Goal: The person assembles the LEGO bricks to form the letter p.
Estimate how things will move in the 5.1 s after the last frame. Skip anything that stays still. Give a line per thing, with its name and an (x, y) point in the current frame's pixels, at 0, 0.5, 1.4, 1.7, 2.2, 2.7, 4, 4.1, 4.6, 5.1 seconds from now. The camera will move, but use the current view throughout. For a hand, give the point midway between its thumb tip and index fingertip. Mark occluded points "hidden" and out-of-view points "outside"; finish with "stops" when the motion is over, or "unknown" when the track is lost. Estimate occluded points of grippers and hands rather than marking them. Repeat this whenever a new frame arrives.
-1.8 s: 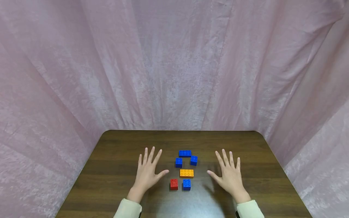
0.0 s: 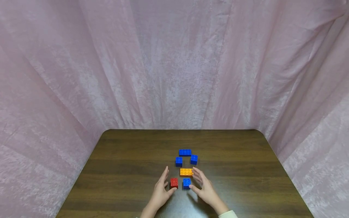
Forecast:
red square LEGO brick: (174, 183) (174, 183) (174, 183) (174, 183) (172, 182) (170, 181) (183, 178) stops
left hand: (170, 177) (171, 179) (172, 182) (172, 182) (170, 181) (168, 179) (180, 177) stops
right hand: (189, 176) (187, 179) (186, 181) stops

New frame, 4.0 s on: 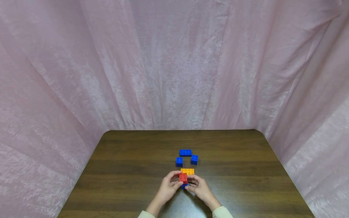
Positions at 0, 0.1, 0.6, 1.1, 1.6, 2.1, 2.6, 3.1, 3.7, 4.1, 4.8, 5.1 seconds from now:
right hand: (184, 181) (184, 181) (184, 181) (184, 182) (184, 181) (184, 182) (184, 182) (184, 182) (184, 183) (185, 182) (190, 168) (187, 168)

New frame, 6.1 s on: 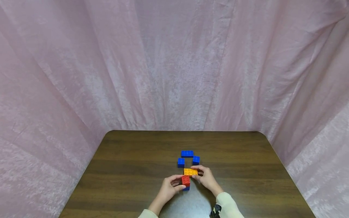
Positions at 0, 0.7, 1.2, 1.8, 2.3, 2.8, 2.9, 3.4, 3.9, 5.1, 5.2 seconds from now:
right hand: (190, 171) (194, 168) (194, 168) (190, 174) (189, 176) (186, 176) (185, 176) (184, 177) (184, 177) (191, 163) (191, 161)

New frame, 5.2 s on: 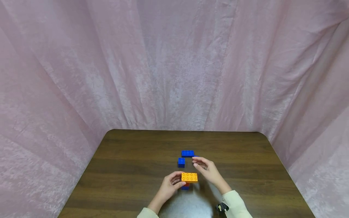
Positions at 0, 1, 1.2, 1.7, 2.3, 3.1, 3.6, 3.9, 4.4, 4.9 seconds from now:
blue square LEGO brick: (181, 162) (181, 162) (181, 162) (182, 162) (181, 162) (184, 160) (189, 160) (189, 162) (188, 168) (187, 172)
right hand: (192, 161) (181, 155) (180, 157) (179, 160) (179, 160) (182, 157) (187, 157) (188, 159) (187, 166) (186, 170)

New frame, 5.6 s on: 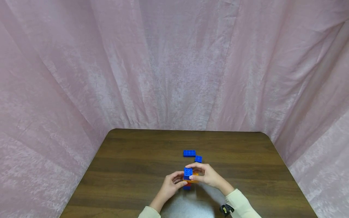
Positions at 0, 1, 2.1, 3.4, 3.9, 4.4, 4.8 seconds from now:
right hand: (187, 172) (186, 171) (195, 157) (197, 158) (197, 157) (198, 157) (200, 159)

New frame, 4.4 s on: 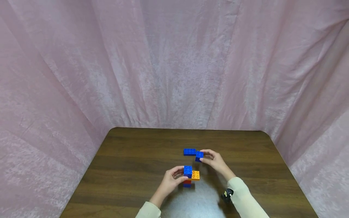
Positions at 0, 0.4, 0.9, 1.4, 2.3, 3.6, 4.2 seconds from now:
blue square LEGO brick: (200, 157) (200, 160) (202, 164) (202, 171) stops
right hand: (199, 155) (200, 158) (202, 162) (201, 168) (197, 170) stops

